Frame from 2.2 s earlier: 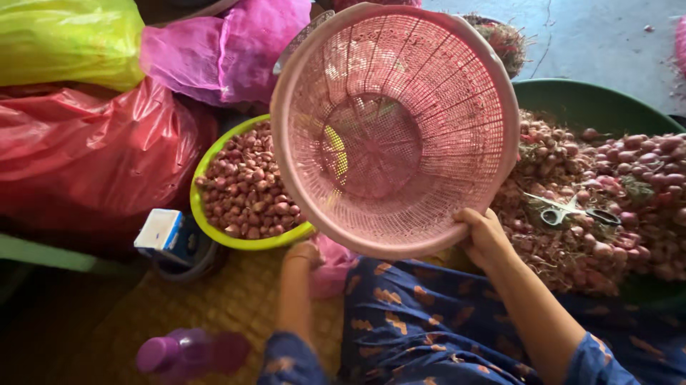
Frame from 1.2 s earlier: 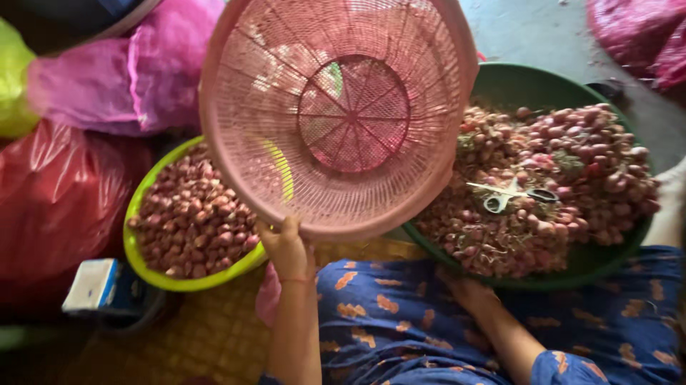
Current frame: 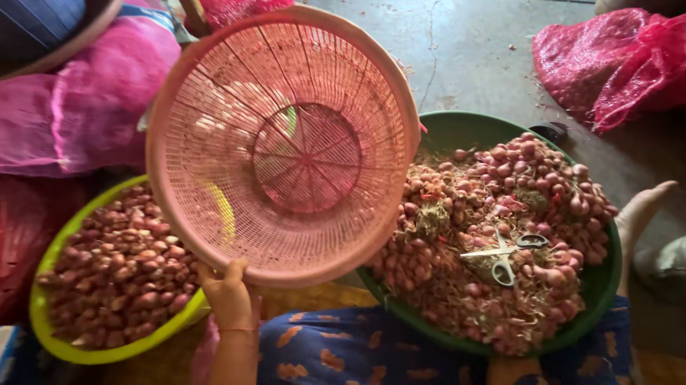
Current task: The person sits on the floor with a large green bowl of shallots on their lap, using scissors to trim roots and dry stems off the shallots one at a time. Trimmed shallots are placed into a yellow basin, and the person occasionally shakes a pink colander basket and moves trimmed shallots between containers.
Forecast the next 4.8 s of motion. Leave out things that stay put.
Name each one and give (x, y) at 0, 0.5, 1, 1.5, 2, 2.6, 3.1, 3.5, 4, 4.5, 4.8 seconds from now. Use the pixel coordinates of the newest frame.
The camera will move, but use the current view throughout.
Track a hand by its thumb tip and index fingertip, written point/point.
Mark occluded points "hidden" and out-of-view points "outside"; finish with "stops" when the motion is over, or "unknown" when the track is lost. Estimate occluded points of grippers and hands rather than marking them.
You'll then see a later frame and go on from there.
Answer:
large pink colander basket: (285, 148) (339, 137) (337, 185) (344, 184) (337, 187) stops
large green bowl of shallots: (489, 233) (541, 255) (559, 231) (553, 227) (553, 227) (553, 227) (553, 227) (553, 227) (553, 227) (556, 230) (544, 227)
single shallot with dry stem: hidden hidden hidden (409, 292) (364, 237) (399, 246) (427, 265) (432, 281) (479, 311) (526, 264) (510, 244)
left hand: (242, 258)/(216, 239) (288, 233)/(263, 214) (297, 245)/(274, 251) (294, 228)/(283, 226) (323, 268)/(326, 267) (396, 240)/(392, 239) (424, 243)/(430, 246) (427, 260)/(437, 260) (483, 276)/(490, 296) (525, 237)/(534, 251) (511, 221)/(514, 235)
right hand: (493, 308)/(504, 295) (511, 329)/(520, 315) (482, 286)/(489, 268) (400, 280)/(396, 274) (369, 232)/(367, 216) (410, 250)/(411, 234) (529, 297)/(524, 279) (504, 375)/(499, 355) outside/(512, 373) (537, 335)/(542, 322) (538, 318)/(543, 308)

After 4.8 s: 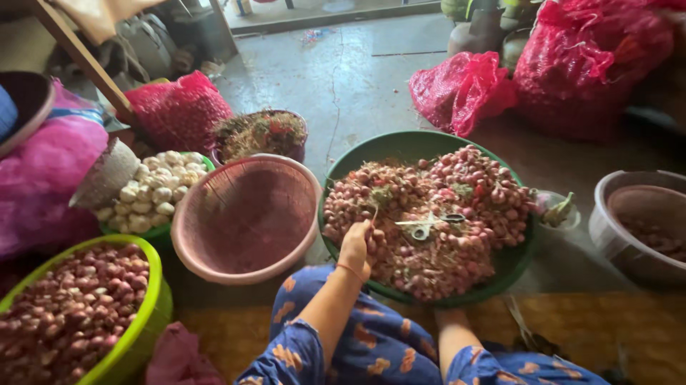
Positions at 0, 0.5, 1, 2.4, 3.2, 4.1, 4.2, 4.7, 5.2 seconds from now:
large green bowl of shallots: (429, 218) (431, 221) (428, 229) (415, 222) stops
black-handled scissors: (430, 222) (430, 222) (430, 222) (455, 257) (441, 274) (458, 258) (457, 255) (487, 272) (424, 243)
single shallot with dry stem: (373, 228) (360, 237) (374, 246) (406, 231) (407, 239) hidden hidden hidden hidden
shallot bunch tied with red string: (370, 198) (370, 198) (370, 198) (370, 198) (370, 198) (369, 209) (373, 211) (373, 208) (370, 206)
left hand: (370, 211)/(373, 220) (355, 224)/(360, 231) (373, 232)/(378, 231) (402, 231)/(400, 225) (403, 240)/(403, 235) (391, 233)/(374, 201) (388, 234)/(378, 199) (379, 207)/(366, 193) (374, 210)/(361, 197)
right hand: (427, 288)/(434, 280) (438, 291)/(446, 283) (475, 277)/(486, 271) (455, 273)/(464, 248) (434, 288)/(440, 271) (443, 264)/(462, 254) (443, 266)/(462, 252) (471, 271)/(497, 251) (418, 253)/(433, 216)

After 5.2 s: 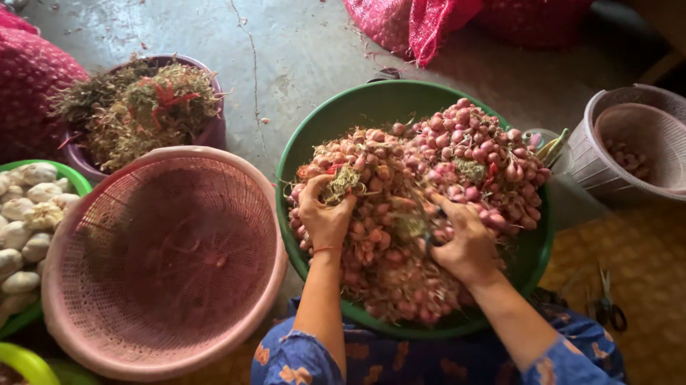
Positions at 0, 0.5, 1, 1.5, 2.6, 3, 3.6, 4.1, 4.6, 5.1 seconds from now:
black-handled scissors: (427, 228) (475, 200) (449, 217) (522, 195) (506, 177) (499, 217) (463, 234) (458, 220) stops
shallot bunch tied with red string: (348, 192) (345, 175) (352, 193) (407, 195) (435, 197) (419, 205) (403, 197) (360, 180) (366, 175) (354, 181)
left hand: (351, 192)/(330, 179) (339, 183)/(320, 170) (361, 188)/(351, 175) (480, 197)/(485, 188) (506, 276)/(492, 215) (425, 250)/(420, 200) (441, 214)/(397, 175) (364, 200)/(344, 162) (366, 180)/(359, 155) (429, 197)/(422, 157)
right hand: (420, 240)/(435, 195) (450, 212)/(465, 183) (436, 216)/(462, 194) (518, 199)/(508, 191) (484, 182)/(482, 157) (488, 213)/(504, 208) (460, 245)/(464, 223) (450, 243)/(454, 227) (451, 242)/(454, 227) (458, 229)/(462, 213)

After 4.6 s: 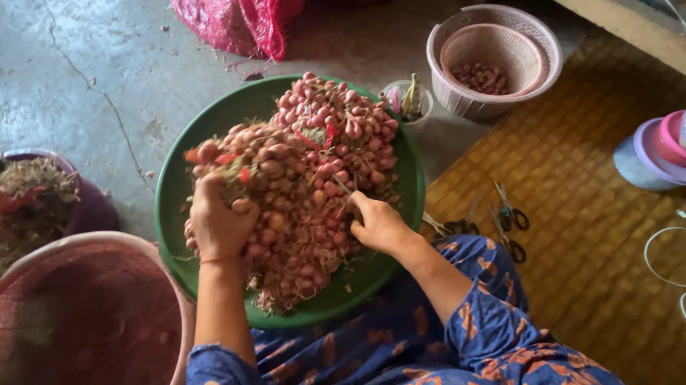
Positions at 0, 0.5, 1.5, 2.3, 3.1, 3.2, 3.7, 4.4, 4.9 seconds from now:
shallot bunch tied with red string: (252, 192) (236, 205) (228, 187) (228, 187) (228, 187) (228, 187) (228, 187) (249, 184) (251, 182)
small knife with teal handle: hidden hidden (473, 95) (473, 95) (473, 95) (467, 97) (434, 109) (378, 130) (308, 162)
small clear tub of utensils: (406, 104) (406, 104) (406, 104) (427, 114) (438, 115) stops
left hand: (244, 201)/(223, 182) (310, 190)/(280, 160) (434, 178)/(437, 155) (414, 142)/(422, 126) (438, 131)/(446, 118) (457, 115)/(465, 102) (447, 112)/(453, 104) (241, 169)/(198, 171) (252, 173)/(204, 161)
right hand: (354, 220)/(353, 204) (357, 204)/(354, 189) (469, 178)/(461, 163) (438, 153)/(434, 146) (480, 90)/(471, 90) (476, 75)/(467, 76) (472, 75)/(468, 75) (378, 114)/(368, 108) (289, 151)/(282, 140)

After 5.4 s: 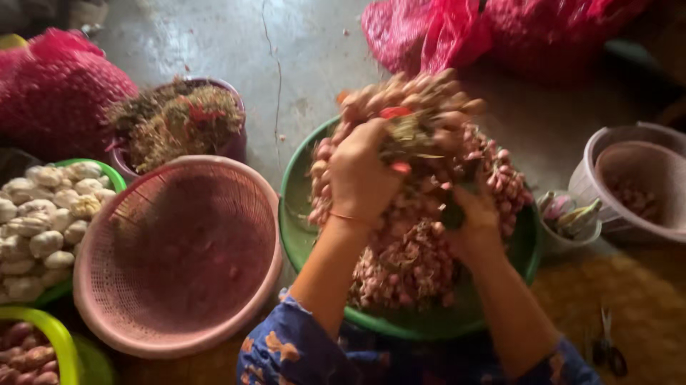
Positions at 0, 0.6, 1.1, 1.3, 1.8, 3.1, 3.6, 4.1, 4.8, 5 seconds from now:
shallot bunch tied with red string: (397, 150) (412, 197) (407, 199) (403, 200) (400, 199) (404, 202) (399, 204) stops
small knife with teal handle: (452, 209) (484, 220) (440, 202) (424, 197) (415, 200) (459, 202) (439, 201) (396, 199) (417, 206) (402, 188)
left hand: (390, 161)/(389, 137) (412, 226)/(405, 199) (420, 240)/(421, 220) (418, 240)/(422, 222) (421, 241)/(426, 222) (425, 244)/(407, 218) (413, 247)/(403, 231) (413, 251)/(412, 238) stops
right hand: (437, 214)/(448, 189) (478, 219)/(495, 186) (433, 203)/(444, 197) (436, 196)/(440, 189) (424, 209)/(428, 199) (451, 210)/(454, 183) (432, 207)/(442, 186) (399, 206)/(399, 191) (415, 212)/(429, 197) (398, 192)/(414, 182)

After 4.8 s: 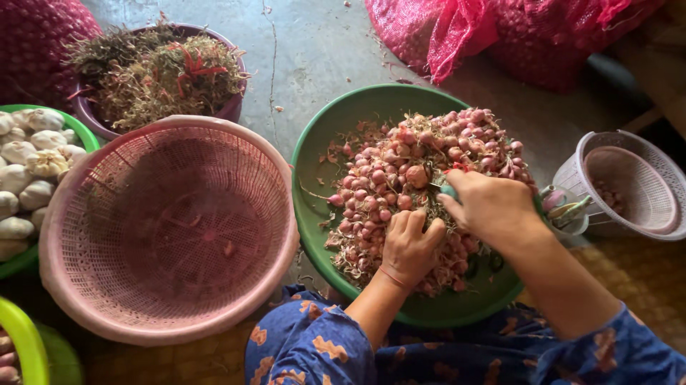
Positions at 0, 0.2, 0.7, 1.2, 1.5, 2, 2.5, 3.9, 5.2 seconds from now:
shallot bunch tied with red string: (418, 184) (417, 184) (413, 183) (417, 182) (417, 184) (416, 183) (416, 184) (385, 184) (401, 204)
small knife with teal handle: (447, 189) (433, 170) (437, 190) (445, 186) (450, 184) (433, 186) hidden (468, 178) hidden
left hand: (436, 234)/(438, 226) (437, 234)/(439, 225) (439, 234)/(439, 227) (433, 234)/(433, 232) (436, 237)/(434, 233) (438, 239)/(436, 235) (432, 235)/(429, 234) (393, 214)/(393, 185) (417, 222)/(417, 200)
right hand: (442, 195)/(457, 181) (426, 174)/(442, 165) (435, 194)/(448, 189) (459, 213)/(462, 210) (447, 190)/(459, 182) (433, 189)/(439, 185) (431, 194)/(434, 193) (453, 198)/(471, 170) (513, 261)/(514, 251)

